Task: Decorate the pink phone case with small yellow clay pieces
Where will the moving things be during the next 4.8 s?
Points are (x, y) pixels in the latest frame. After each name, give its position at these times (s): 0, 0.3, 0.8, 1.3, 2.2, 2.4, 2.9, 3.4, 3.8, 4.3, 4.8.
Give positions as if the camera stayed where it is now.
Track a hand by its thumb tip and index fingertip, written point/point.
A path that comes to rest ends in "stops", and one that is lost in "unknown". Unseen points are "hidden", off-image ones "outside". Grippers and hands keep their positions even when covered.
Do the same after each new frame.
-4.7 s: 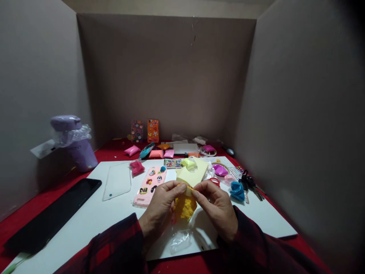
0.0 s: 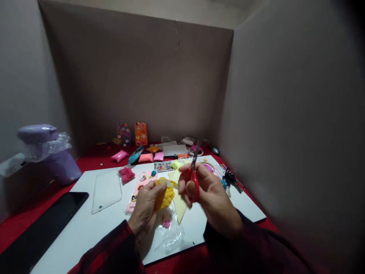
small red-handled scissors: (193, 175) (190, 190) (185, 203) stops
right hand: (191, 184)/(184, 173) (185, 196)/(186, 189) (182, 211)/(183, 202) (181, 210)/(182, 202) (180, 209)/(181, 202) (179, 209)/(180, 201) (180, 212)/(180, 202) stops

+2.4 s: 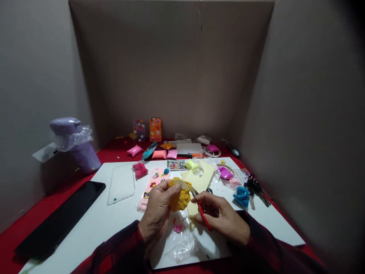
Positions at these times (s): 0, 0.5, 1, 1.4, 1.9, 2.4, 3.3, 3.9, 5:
left hand: (182, 185)/(183, 184) (182, 185)/(183, 185) (182, 185)/(183, 186) (182, 184)/(184, 185) (182, 185)/(183, 185) (183, 185)/(185, 186) (185, 186)/(186, 187) (184, 188)/(185, 190) (186, 190)/(186, 192)
right hand: (193, 216)/(195, 207) (194, 219)/(195, 208) (195, 219)/(194, 208) (195, 218)/(194, 208) (195, 219)/(194, 209) (196, 220)/(195, 210) (198, 221)/(196, 211) (201, 225)/(196, 214) (202, 227)/(197, 215)

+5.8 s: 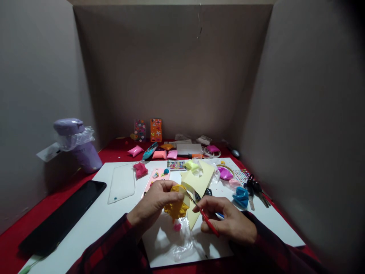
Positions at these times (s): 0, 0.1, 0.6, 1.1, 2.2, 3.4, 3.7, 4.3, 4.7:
flat yellow clay piece: (177, 202) (177, 202) (177, 204) (177, 206) (176, 209) (176, 212) (176, 213) (177, 212) (183, 214)
small red-handled scissors: (203, 213) (203, 213) (204, 214) (203, 215) (203, 216) (203, 217) (203, 216) (205, 209) (205, 198)
left hand: (185, 196)/(183, 197) (185, 195)/(183, 197) (185, 199)/(183, 200) (185, 201)/(184, 202) (186, 206)/(183, 207) (185, 210)/(182, 211) (185, 210)/(182, 211) (186, 209)/(186, 210) (192, 210)/(191, 213)
right hand: (202, 229)/(197, 216) (201, 228)/(197, 216) (202, 230)/(198, 217) (202, 231)/(197, 218) (202, 232)/(198, 219) (202, 235)/(198, 220) (203, 234)/(199, 221) (201, 220)/(199, 208) (198, 205)/(198, 196)

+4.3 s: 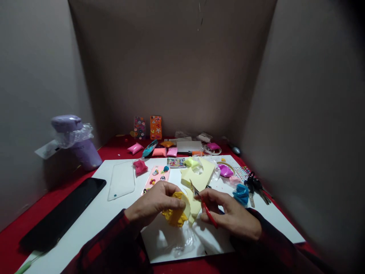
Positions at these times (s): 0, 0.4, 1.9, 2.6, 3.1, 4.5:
flat yellow clay piece: (176, 209) (183, 211) (185, 209) (189, 206) (195, 178) (184, 183)
small red-handled scissors: (204, 205) (205, 195) (203, 196) (206, 192) (222, 176) (205, 186)
left hand: (186, 206)/(185, 207) (191, 207)/(190, 210) (193, 196)/(191, 199) (196, 195)/(194, 187) (196, 204)/(197, 186) (194, 194)/(191, 195)
right hand: (201, 217)/(198, 205) (198, 202)/(198, 193) (195, 205)/(196, 193) (199, 198)/(200, 188) (211, 177)/(215, 171) (196, 194)/(199, 183)

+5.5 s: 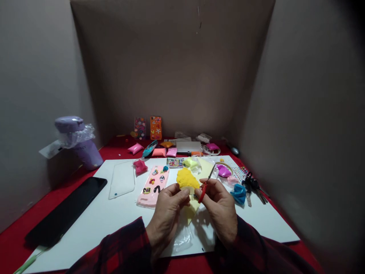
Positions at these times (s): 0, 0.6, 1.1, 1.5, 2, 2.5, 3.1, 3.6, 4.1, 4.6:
flat yellow clay piece: (188, 180) (187, 181) (176, 178) (172, 176) (173, 176) stops
small red-handled scissors: (206, 186) (204, 187) (198, 195) (191, 208) stops
left hand: (191, 189)/(191, 190) (190, 189)/(190, 188) (178, 183)/(176, 183) (174, 180)/(173, 181) (175, 181)/(175, 180) (176, 181)/(177, 181) stops
right hand: (197, 188)/(202, 181) (195, 190)/(199, 183) (190, 195)/(192, 190) (180, 212)/(185, 210) (185, 213)/(185, 210) stops

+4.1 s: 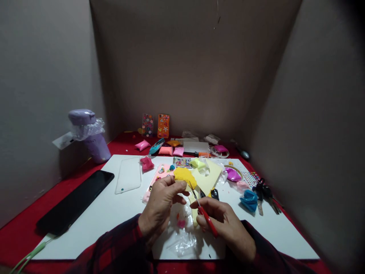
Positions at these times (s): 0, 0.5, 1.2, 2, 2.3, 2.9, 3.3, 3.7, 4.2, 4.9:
small red-handled scissors: (202, 210) (202, 211) (204, 212) (206, 212) (205, 211) (205, 212) (205, 213) (205, 214) (205, 214) (205, 218)
right hand: (194, 220)/(193, 211) (194, 217)/(193, 212) (196, 218)/(193, 209) (199, 221)/(196, 211) (200, 221)/(196, 212) (199, 222)/(195, 211) (200, 224)/(195, 213) (199, 225)/(196, 214) (200, 224)/(196, 213) (203, 231)/(199, 221)

